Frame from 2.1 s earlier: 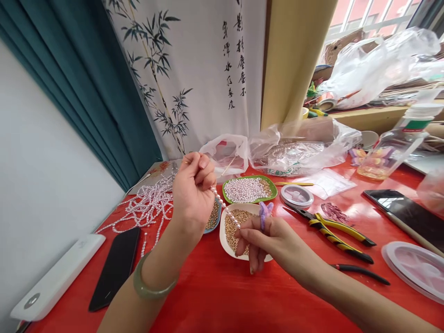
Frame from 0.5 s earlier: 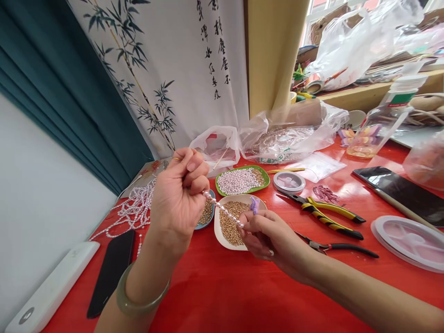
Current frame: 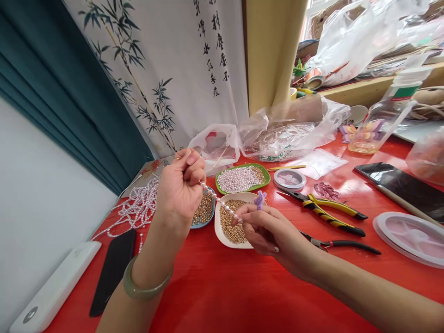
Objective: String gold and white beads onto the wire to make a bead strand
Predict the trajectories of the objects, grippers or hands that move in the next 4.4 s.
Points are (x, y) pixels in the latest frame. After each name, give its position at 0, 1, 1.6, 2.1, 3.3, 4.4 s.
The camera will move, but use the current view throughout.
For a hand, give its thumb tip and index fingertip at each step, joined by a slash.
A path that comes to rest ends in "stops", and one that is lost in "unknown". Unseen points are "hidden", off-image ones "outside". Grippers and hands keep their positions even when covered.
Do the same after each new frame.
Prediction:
white and gold bead strand on wire: (222, 203) (224, 202) (213, 195) (219, 208) (229, 199) (234, 204)
left hand: (193, 156)/(181, 158) (192, 152)/(183, 156) (193, 155)/(184, 158) (194, 157)/(186, 160) (201, 160)/(194, 161) (212, 164)/(205, 166)
right hand: (242, 217)/(241, 221) (243, 211)/(240, 228) (239, 217)/(226, 208) (235, 231)/(227, 234) (246, 214)/(233, 223) (246, 216)/(251, 234)

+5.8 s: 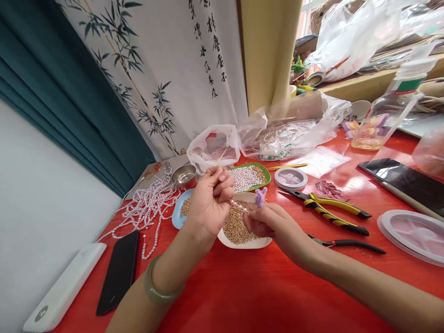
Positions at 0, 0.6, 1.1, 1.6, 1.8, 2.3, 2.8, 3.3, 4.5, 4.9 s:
white and gold bead strand on wire: (239, 206) (240, 209) (242, 210) (244, 210) (246, 211) (243, 199) (242, 193) (242, 196) (262, 206) (258, 199)
left hand: (223, 171)/(215, 172) (228, 174)/(220, 175) (231, 175)/(224, 176) (234, 178)/(227, 178) (236, 178)/(229, 179) (236, 176)/(233, 178) (237, 174)/(234, 176) (232, 174)/(229, 174) (248, 178)/(244, 180) (248, 174)/(246, 177)
right hand: (249, 215)/(257, 230) (251, 220)/(254, 232) (250, 218)/(252, 231) (250, 216)/(257, 229) (252, 217)/(263, 230) (253, 213)/(262, 222) (250, 204)/(265, 216) (255, 206)/(265, 220) (249, 192)/(265, 208) (252, 183)/(267, 210)

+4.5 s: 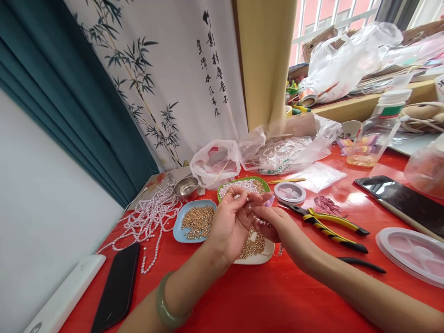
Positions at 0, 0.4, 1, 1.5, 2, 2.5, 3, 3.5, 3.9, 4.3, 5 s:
white and gold bead strand on wire: (259, 220) (256, 213) (272, 223) (272, 221) (285, 232) (288, 234) (288, 234) (276, 243) (281, 242) (279, 251) (256, 219)
left hand: (247, 193)/(243, 195) (247, 189)/(245, 192) (263, 194)/(260, 194) (269, 193)/(270, 191) (241, 197)/(245, 197) (241, 196)/(250, 199) (245, 198)/(249, 200) (264, 228)/(268, 221) (273, 215)/(274, 217) (270, 223)/(280, 214) (237, 190)/(244, 188)
right hand: (248, 207)/(263, 222) (251, 197)/(265, 224) (258, 197)/(255, 207) (266, 196)/(266, 207) (272, 199)/(277, 210) (272, 199)/(275, 210) (272, 199)/(276, 208) (263, 206)/(259, 213) (262, 207)/(257, 213) (262, 209)/(254, 209) (262, 219)/(253, 223)

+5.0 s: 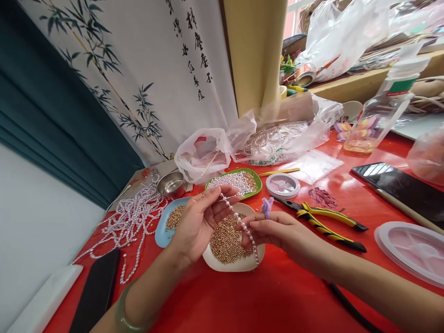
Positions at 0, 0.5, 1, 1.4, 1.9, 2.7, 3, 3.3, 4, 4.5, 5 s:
white and gold bead strand on wire: (243, 224) (244, 219) (253, 221) (274, 230) hidden hidden hidden hidden hidden hidden hidden
left hand: (221, 190)/(229, 187) (218, 190)/(226, 187) (253, 224)/(263, 211) (241, 223)/(252, 222) (234, 226)/(244, 228) (240, 227)/(245, 227) (238, 225)/(245, 225) (239, 221)/(245, 217) (226, 220)/(240, 219) (241, 223)/(244, 225) (242, 252)/(249, 247)
right hand: (249, 223)/(239, 228) (250, 224)/(249, 234) (251, 220)/(259, 237) (264, 221)/(268, 234) (278, 215)/(289, 225) (261, 216)/(265, 225) (267, 212)/(270, 218) (264, 213)/(266, 218) (261, 214)/(259, 215) (257, 222)/(252, 222) (258, 218)/(256, 221)

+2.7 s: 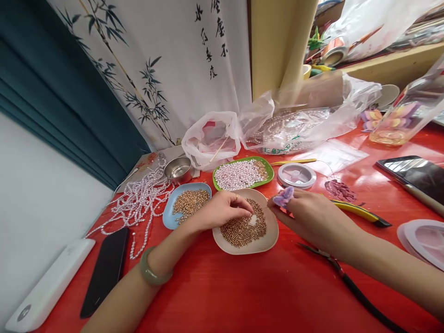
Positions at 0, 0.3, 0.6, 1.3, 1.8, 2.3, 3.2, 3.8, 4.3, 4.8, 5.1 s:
left hand: (250, 215)/(255, 215) (249, 213)/(256, 213) (250, 209)/(256, 205) (237, 207)/(251, 207) (253, 211)/(256, 213) (252, 239)/(259, 235) (253, 206)/(252, 202) (254, 205)/(248, 199) stops
right hand: (274, 205)/(276, 214) (281, 201)/(284, 208) (279, 203)/(279, 207) (276, 202)/(273, 204) (271, 211)/(264, 211) (272, 207)/(268, 210) (275, 213)/(270, 219) (278, 212)/(276, 221) (279, 212)/(277, 221) (278, 210)/(276, 219) (279, 211)/(275, 218)

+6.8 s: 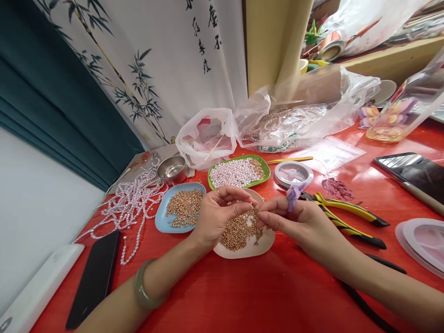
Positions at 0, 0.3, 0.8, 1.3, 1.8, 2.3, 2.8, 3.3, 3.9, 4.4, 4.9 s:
white and gold bead strand on wire: (294, 233) (299, 235) (298, 235) (298, 235) (298, 235) (280, 234) (279, 235) (279, 227) (278, 230) (282, 234) (283, 236)
left hand: (254, 206)/(250, 198) (248, 206)/(249, 204) (241, 221)/(250, 224) (253, 239)/(259, 242) (254, 239)/(257, 244) (247, 199)/(247, 200) (247, 213)/(249, 210) (245, 213)/(249, 214) (252, 207)/(253, 204) (247, 198)/(249, 195) (250, 202)/(252, 199)
right hand: (260, 214)/(257, 219) (265, 205)/(262, 215) (264, 202)/(262, 212) (264, 202)/(263, 212) (263, 204)/(263, 211) (258, 216)/(262, 226) (255, 216)/(257, 223) (259, 207)/(261, 216) (257, 212)/(261, 220) (260, 216)/(266, 226) (259, 217)/(265, 225)

